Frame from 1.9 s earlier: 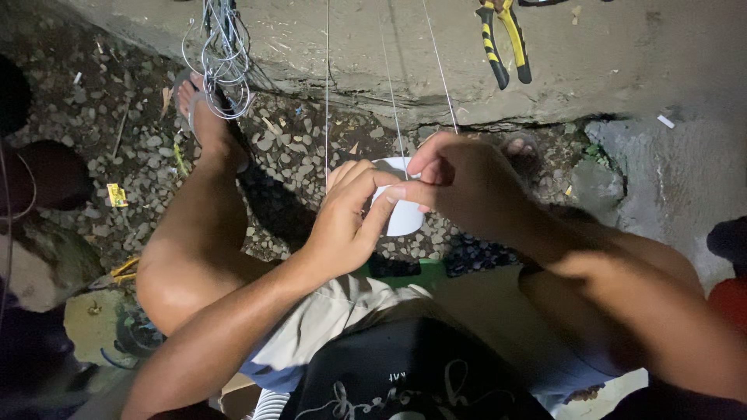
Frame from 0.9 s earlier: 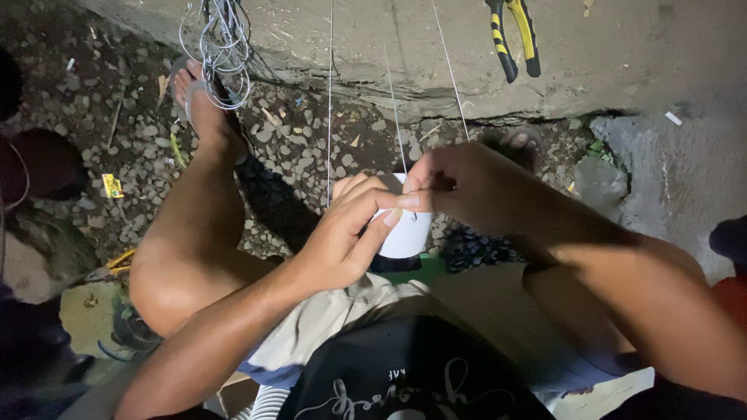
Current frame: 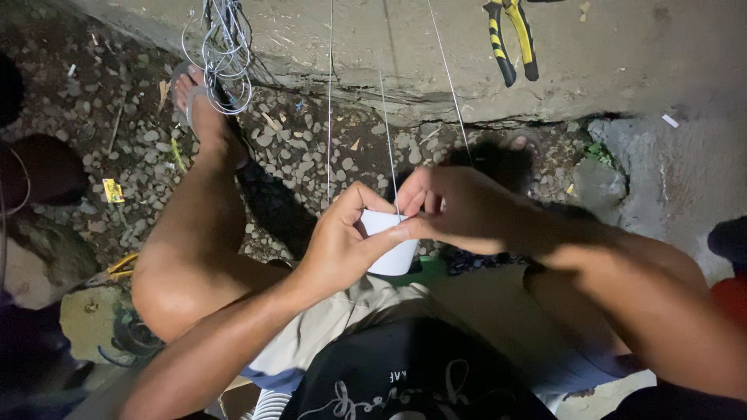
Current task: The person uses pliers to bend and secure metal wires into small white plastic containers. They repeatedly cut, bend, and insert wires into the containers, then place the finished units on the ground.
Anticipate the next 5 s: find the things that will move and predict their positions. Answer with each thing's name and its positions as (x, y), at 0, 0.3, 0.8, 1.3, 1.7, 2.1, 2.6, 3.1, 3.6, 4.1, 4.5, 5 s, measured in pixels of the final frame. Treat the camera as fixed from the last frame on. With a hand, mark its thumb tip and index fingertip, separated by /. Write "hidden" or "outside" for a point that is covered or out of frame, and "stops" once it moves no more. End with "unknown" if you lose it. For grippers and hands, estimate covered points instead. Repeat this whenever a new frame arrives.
small white plastic pot: (389, 241) (390, 249) (394, 253) (393, 256) (387, 254) (376, 260) (359, 239) (381, 244) (383, 238) stops
three-strand metal wire hanger: (385, 111) (385, 113) (383, 112) (379, 110) (363, 104) (356, 94) (357, 92) (358, 97) (355, 105) stops
left hand: (408, 232)/(387, 218) (407, 242)/(387, 221) (392, 243)/(385, 220) (382, 247)/(382, 214) (374, 234)/(379, 207) (358, 229)/(367, 207) (309, 208)/(322, 179) (336, 216)/(313, 175) (380, 216)/(376, 219) (381, 206)/(379, 210) (383, 208)/(379, 212) (380, 212)/(378, 215)
right hand: (403, 234)/(407, 210) (400, 240)/(407, 224) (401, 235)/(408, 223) (406, 214)/(412, 205) (426, 147)/(449, 140) (442, 177)/(444, 175) (428, 181)/(410, 191) (416, 188)/(424, 188) (420, 196)/(427, 200) (405, 209)/(401, 198) (404, 207)/(406, 198) (401, 210)/(412, 203)

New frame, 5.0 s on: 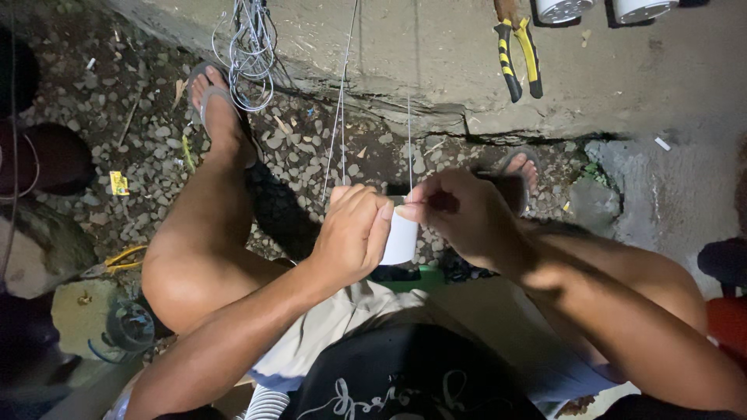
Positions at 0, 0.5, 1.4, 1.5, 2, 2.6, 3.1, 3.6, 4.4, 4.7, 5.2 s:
small white plastic pot: (391, 232) (392, 237) (391, 223) (390, 224) (393, 232) (394, 235) (388, 232) (372, 244) (351, 240) (347, 226) (352, 225)
three-strand metal wire hanger: (366, 105) (362, 106) (368, 98) (369, 98) (370, 100) (365, 96) (358, 84) (353, 78) (359, 79) (360, 79) (351, 87)
left hand: (390, 210)/(388, 213) (390, 212)/(387, 218) (391, 197)/(387, 204) (392, 196)/(387, 204) (396, 203)/(392, 208) (395, 212)/(380, 214) (375, 204)/(370, 213) (346, 213)/(346, 224) (326, 211)/(325, 221) (312, 198)/(317, 206) (301, 195)/(330, 191)
right hand: (409, 211)/(418, 205) (407, 215)/(411, 217) (410, 201)/(412, 200) (413, 203)/(413, 203) (410, 212)/(418, 212) (435, 183)/(437, 172) (392, 186)/(378, 174) (358, 132)/(342, 138) (409, 142)/(435, 149) (414, 163)/(399, 155) (394, 176)/(384, 190)

